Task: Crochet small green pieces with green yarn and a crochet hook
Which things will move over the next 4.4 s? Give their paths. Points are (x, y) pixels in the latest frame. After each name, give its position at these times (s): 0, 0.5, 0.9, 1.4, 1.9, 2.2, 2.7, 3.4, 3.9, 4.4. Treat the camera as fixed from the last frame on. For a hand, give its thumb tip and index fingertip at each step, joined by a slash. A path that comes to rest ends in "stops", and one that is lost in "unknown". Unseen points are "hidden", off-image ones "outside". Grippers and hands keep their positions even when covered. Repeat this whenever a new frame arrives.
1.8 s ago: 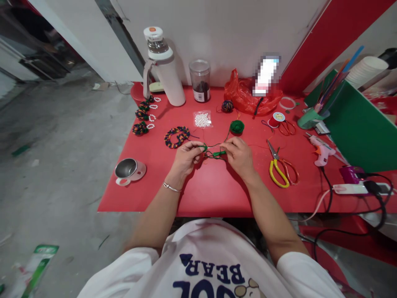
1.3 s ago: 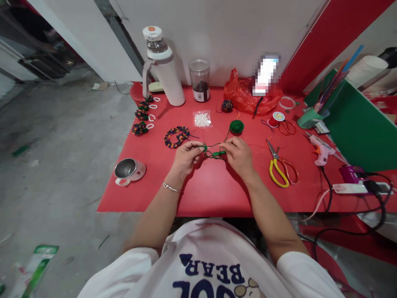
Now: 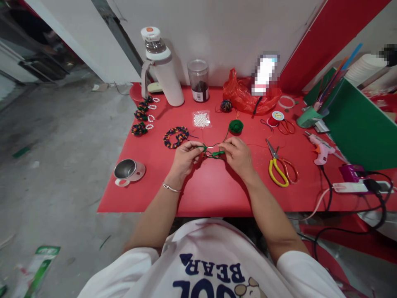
small green crochet piece: (204, 149) (204, 150) (202, 146) (199, 141) (198, 141) (198, 141) (198, 144) (196, 144) (196, 144) (199, 140)
left hand: (205, 149)/(201, 146) (205, 149)/(202, 147) (200, 146)/(199, 140) (197, 142)/(195, 147) (201, 143)/(197, 147) (202, 145)/(198, 146) (200, 142)/(197, 140) (192, 134)/(199, 140) (190, 145)/(196, 133) (199, 143)/(196, 144)
right hand: (224, 146)/(217, 148) (222, 147)/(216, 149) (221, 147)/(215, 149) (212, 152)/(210, 154) stops

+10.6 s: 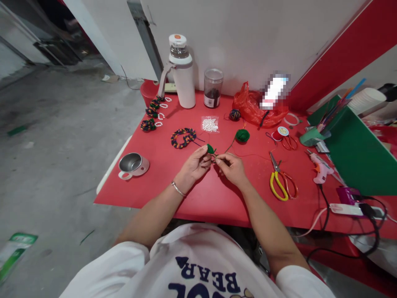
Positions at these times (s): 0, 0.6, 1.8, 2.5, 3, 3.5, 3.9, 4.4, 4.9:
small green crochet piece: (211, 150) (210, 149) (212, 149) (211, 149) (214, 152) (210, 150) (211, 150) (216, 154) (225, 165)
left hand: (211, 147)/(204, 151) (211, 146)/(205, 149) (214, 150)/(209, 149) (213, 149)/(210, 150) (215, 150)/(212, 152) (212, 146)/(208, 147) (212, 147)/(208, 147) (216, 152)/(214, 152) (227, 161)/(221, 162)
right hand: (216, 159)/(214, 161) (214, 158)/(215, 161) (217, 159)/(217, 160) (216, 158)/(216, 160) (217, 158)/(217, 160) (215, 159)/(215, 159) (214, 160)/(214, 161) (216, 159)/(216, 161) (224, 154)/(223, 158)

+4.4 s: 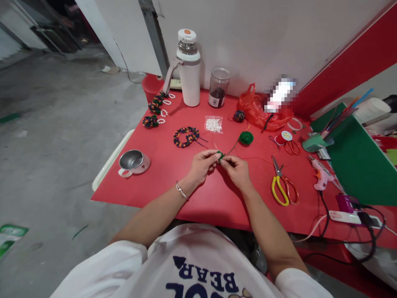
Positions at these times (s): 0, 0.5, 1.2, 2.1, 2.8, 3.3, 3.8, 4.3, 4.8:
small green crochet piece: (220, 156) (228, 167) (229, 169) (234, 172) (230, 162) (227, 158) (220, 156) stops
thin metal crochet hook: (217, 150) (224, 156) (237, 151) (248, 146) (234, 156) (234, 153) (230, 155) stops
left hand: (221, 154)/(217, 154) (231, 164)/(224, 164) (234, 171)/(226, 168) (238, 180)/(232, 176) (231, 169)/(228, 162) (226, 161)/(222, 158) (222, 158)/(215, 158) (224, 160)/(219, 156) (221, 157)/(215, 153)
right hand: (220, 160)/(219, 162) (228, 156)/(227, 160) (232, 154)/(232, 157) (250, 142)/(243, 150) (236, 153)/(232, 147) (230, 158)/(232, 143) (232, 154)/(230, 150) (231, 156)/(230, 149) (233, 163)/(230, 149)

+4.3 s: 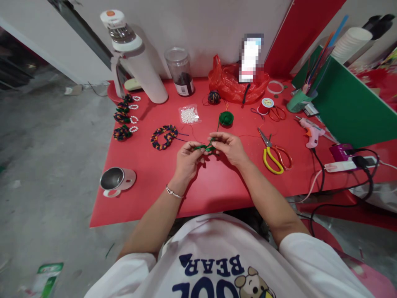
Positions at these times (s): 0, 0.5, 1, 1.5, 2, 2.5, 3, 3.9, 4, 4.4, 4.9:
small green crochet piece: (203, 148) (201, 147) (200, 147) (202, 148) (204, 148) (203, 148) (204, 149) (198, 144) (196, 143) (199, 145) (201, 148)
thin metal crochet hook: (210, 142) (210, 145) (208, 144) (210, 142) (210, 142) (210, 143) (212, 143) (204, 145) (203, 149) (204, 147) (199, 142)
left hand: (205, 150)/(200, 146) (201, 147)/(195, 144) (200, 147)/(194, 144) (202, 149)/(198, 145) (203, 150)/(199, 146) (204, 150)/(200, 146) (203, 150)/(200, 147) (198, 143)/(196, 142) (196, 142)/(194, 142) (202, 146)/(199, 143) (200, 143)/(201, 144)
right hand: (211, 143)/(210, 135) (213, 150)/(208, 136) (208, 146)/(209, 141) (211, 142)/(213, 135) (213, 142)/(213, 135) (211, 144)/(211, 137) (212, 135)/(210, 142) (204, 151)/(203, 153) stops

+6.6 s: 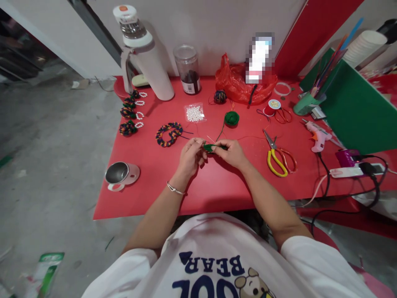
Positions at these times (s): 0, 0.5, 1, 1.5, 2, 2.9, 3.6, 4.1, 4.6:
thin metal crochet hook: (210, 139) (212, 141) (219, 124) (215, 141) (216, 142) hidden hidden hidden hidden
left hand: (206, 141)/(204, 144) (211, 146)/(210, 148) (206, 145)/(207, 144) (206, 146)/(208, 146) (208, 148)/(210, 154) (210, 148)/(212, 151) (211, 147)/(211, 146) (210, 146)/(213, 150) (214, 141)/(215, 146)
right hand: (212, 147)/(211, 151) (213, 143)/(212, 145) (218, 143)/(217, 137) (213, 146)/(213, 147) (218, 146)/(217, 151) (213, 145)/(210, 147) (213, 146)/(209, 146) (214, 145)/(211, 146) (214, 147)/(211, 149)

